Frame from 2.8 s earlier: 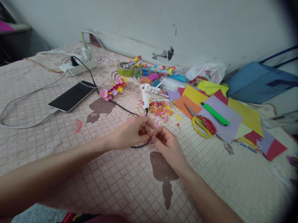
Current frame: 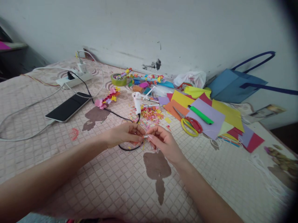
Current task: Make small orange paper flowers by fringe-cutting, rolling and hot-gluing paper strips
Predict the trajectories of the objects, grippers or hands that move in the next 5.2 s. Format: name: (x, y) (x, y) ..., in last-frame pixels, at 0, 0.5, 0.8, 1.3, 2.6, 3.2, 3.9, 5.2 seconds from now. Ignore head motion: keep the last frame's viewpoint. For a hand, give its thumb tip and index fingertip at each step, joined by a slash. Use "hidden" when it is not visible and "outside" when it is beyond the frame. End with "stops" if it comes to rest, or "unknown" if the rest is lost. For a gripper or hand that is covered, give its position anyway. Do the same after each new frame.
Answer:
orange paper tassel on white string: (145, 137) (145, 135) (146, 136) (146, 133) (134, 106) (147, 113) (143, 116) (101, 112)
left hand: (146, 141)/(146, 138) (146, 139)/(146, 134) (145, 138)/(146, 133) (143, 136)/(143, 129) (132, 109)/(129, 110) (155, 119)/(156, 126) (151, 127)/(155, 118) (116, 105)/(120, 112)
right hand: (148, 136)/(148, 135) (150, 135)/(150, 134) (152, 134)/(151, 133) (161, 130)/(161, 128) (170, 78)/(171, 76) (160, 79)/(158, 76) (162, 72)/(159, 69) unknown

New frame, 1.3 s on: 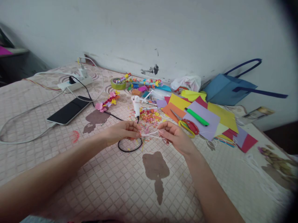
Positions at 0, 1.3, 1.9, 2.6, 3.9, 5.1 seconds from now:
orange paper tassel on white string: (145, 134) (134, 109) (146, 115) (142, 118) (103, 114) (147, 133)
left hand: (142, 137)/(142, 131) (131, 112)/(129, 113) (154, 121)/(154, 127) (149, 128)/(153, 120) (116, 108)/(120, 115) (149, 125)/(154, 127)
right hand: (159, 131)/(159, 129) (165, 84)/(166, 82) (157, 85)/(155, 83) (158, 79)/(156, 76) (263, 22)/outside (162, 117)/(160, 118)

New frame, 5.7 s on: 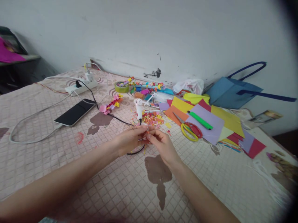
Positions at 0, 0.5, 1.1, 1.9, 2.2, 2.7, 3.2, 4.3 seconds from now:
left hand: (149, 127)/(152, 129) (150, 130)/(148, 134) (150, 130)/(148, 135) (149, 129)/(147, 134) (149, 128)/(146, 133) (148, 130)/(145, 133) (149, 130)/(145, 134) (135, 112)/(137, 111)
right hand: (147, 135)/(145, 137) (148, 135)/(148, 140) (149, 135)/(146, 140) (151, 134)/(145, 142) (150, 135)/(148, 141) (162, 128)/(160, 132) (148, 139)/(147, 136) (154, 137)/(151, 138)

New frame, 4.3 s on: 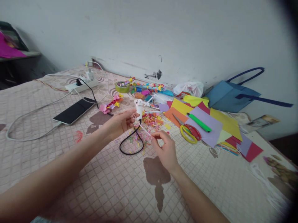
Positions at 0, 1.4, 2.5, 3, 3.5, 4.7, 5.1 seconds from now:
left hand: (135, 112)/(137, 112) (150, 139)/(147, 142) (151, 141)/(149, 145) (152, 143)/(149, 146) (151, 140)/(148, 143) (150, 136)/(147, 139) (151, 141)/(148, 145)
right hand: (153, 138)/(151, 139) (153, 139)/(150, 137) (156, 139)/(151, 135) (152, 138)/(151, 135) (162, 134)/(155, 132) (160, 140)/(153, 137) (154, 137)/(154, 130)

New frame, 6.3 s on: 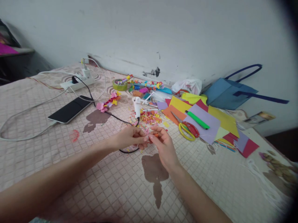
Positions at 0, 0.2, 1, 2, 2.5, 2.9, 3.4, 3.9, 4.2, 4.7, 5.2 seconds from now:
orange paper tassel on white string: (151, 134) (150, 135) (149, 136) (121, 124) (121, 121) stops
left hand: (150, 139)/(146, 143) (151, 140)/(147, 143) (152, 136)/(148, 142) (126, 119)/(123, 120) (119, 110)/(121, 109) (135, 117)/(136, 122) (142, 122)/(154, 132) (143, 121)/(160, 140) (143, 123)/(160, 141) (154, 147)/(149, 156) (153, 152)/(147, 163)
right hand: (150, 135)/(152, 129) (150, 135)/(152, 130) (150, 135)/(151, 130) (155, 131)/(154, 130) (154, 133)/(153, 128) (155, 132)/(155, 137) (150, 135)/(149, 129) (158, 130)/(156, 134) (149, 138)/(149, 140) (163, 127)/(159, 130) (163, 127)/(161, 129)

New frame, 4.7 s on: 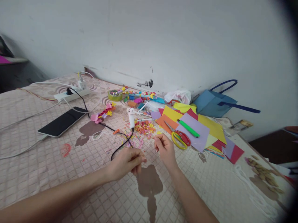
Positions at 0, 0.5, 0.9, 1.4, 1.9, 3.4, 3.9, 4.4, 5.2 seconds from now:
small orange paper piece: hidden hidden hidden hidden hidden (147, 143) (146, 149) (142, 144) (143, 148)
left hand: (148, 158)/(143, 169) (147, 163)/(141, 176) (146, 164)/(148, 172) (145, 165)/(148, 168) (144, 161)/(147, 164) (145, 134)/(143, 145) (149, 147)/(144, 150) (145, 143)/(141, 146) (146, 147)/(142, 149)
right hand: (156, 138)/(153, 141) (157, 138)/(154, 139) (155, 138)/(152, 140) (151, 122)/(150, 123) unknown

